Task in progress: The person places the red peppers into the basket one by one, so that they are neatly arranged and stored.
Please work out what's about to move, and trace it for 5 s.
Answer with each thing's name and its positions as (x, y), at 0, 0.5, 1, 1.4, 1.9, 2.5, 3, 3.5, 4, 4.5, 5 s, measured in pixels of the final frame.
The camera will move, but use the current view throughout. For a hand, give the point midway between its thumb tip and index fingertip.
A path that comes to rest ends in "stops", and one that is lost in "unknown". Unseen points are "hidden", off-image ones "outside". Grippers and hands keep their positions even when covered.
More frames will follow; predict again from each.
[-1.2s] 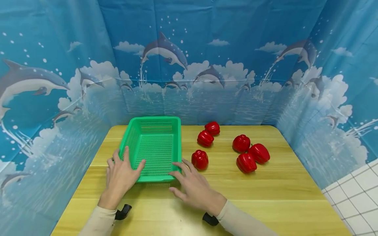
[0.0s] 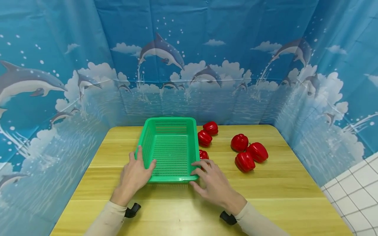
red bell pepper: (202, 157) (202, 157) (202, 157) (208, 159) (208, 159) (208, 157) (208, 153) (211, 143) (209, 131) (198, 127) (185, 125)
right hand: (196, 180) (204, 175) (214, 156) (210, 158) (210, 158) (211, 157) (212, 152) (216, 143) (214, 131) (203, 127) (192, 125)

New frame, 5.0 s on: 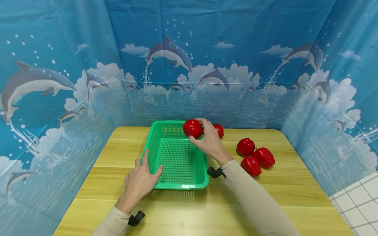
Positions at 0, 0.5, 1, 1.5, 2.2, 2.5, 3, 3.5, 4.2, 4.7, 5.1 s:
red bell pepper: (193, 128) (185, 126) (175, 129) (170, 133) (165, 137) stops
right hand: (198, 128) (189, 124) (181, 127) (175, 131) (172, 135) (172, 135) (174, 135) (180, 130) (207, 131) (214, 135) (214, 137)

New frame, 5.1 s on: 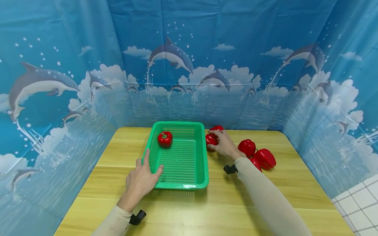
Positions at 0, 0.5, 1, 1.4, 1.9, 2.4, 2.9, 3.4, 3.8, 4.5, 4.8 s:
red bell pepper: (211, 141) (211, 141) (212, 141) (212, 141) (213, 142) (213, 142) (214, 141) (214, 138) (214, 136) (213, 131) (208, 129)
right hand: (214, 138) (213, 139) (214, 140) (214, 140) (216, 140) (217, 140) (218, 140) (216, 136) (218, 135) (217, 130) (214, 128)

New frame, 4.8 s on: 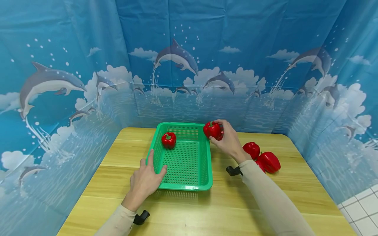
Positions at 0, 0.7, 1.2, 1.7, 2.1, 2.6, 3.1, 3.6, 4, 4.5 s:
red bell pepper: (212, 130) (203, 129) (200, 128) (198, 128) (195, 128) (191, 128) (187, 129) (184, 132) (183, 134) (182, 136)
right hand: (218, 130) (209, 128) (206, 128) (204, 127) (201, 126) (196, 125) (192, 127) (189, 130) (188, 133) (187, 135)

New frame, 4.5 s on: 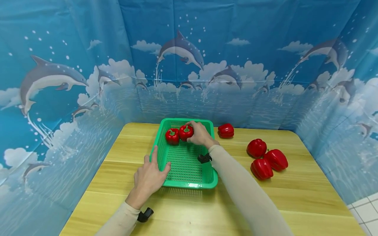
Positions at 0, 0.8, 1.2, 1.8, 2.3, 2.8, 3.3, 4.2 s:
right hand: (192, 132) (193, 133) (194, 132) (194, 129) (197, 129) (203, 134) (214, 139) (243, 154)

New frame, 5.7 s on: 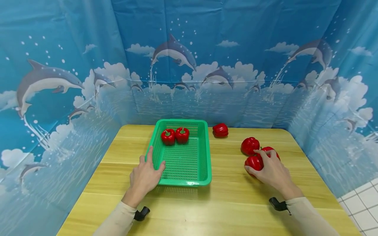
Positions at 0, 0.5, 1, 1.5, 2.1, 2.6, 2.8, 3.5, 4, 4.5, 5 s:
red bell pepper: (254, 165) (253, 165) (253, 165) (251, 165) (250, 165) (248, 164) (246, 163) (241, 160) (233, 158) (229, 155) (223, 152)
right hand: (256, 159) (257, 163) (257, 163) (255, 164) (254, 163) (251, 161) (250, 161) (244, 158) (238, 156) (233, 152) (228, 149)

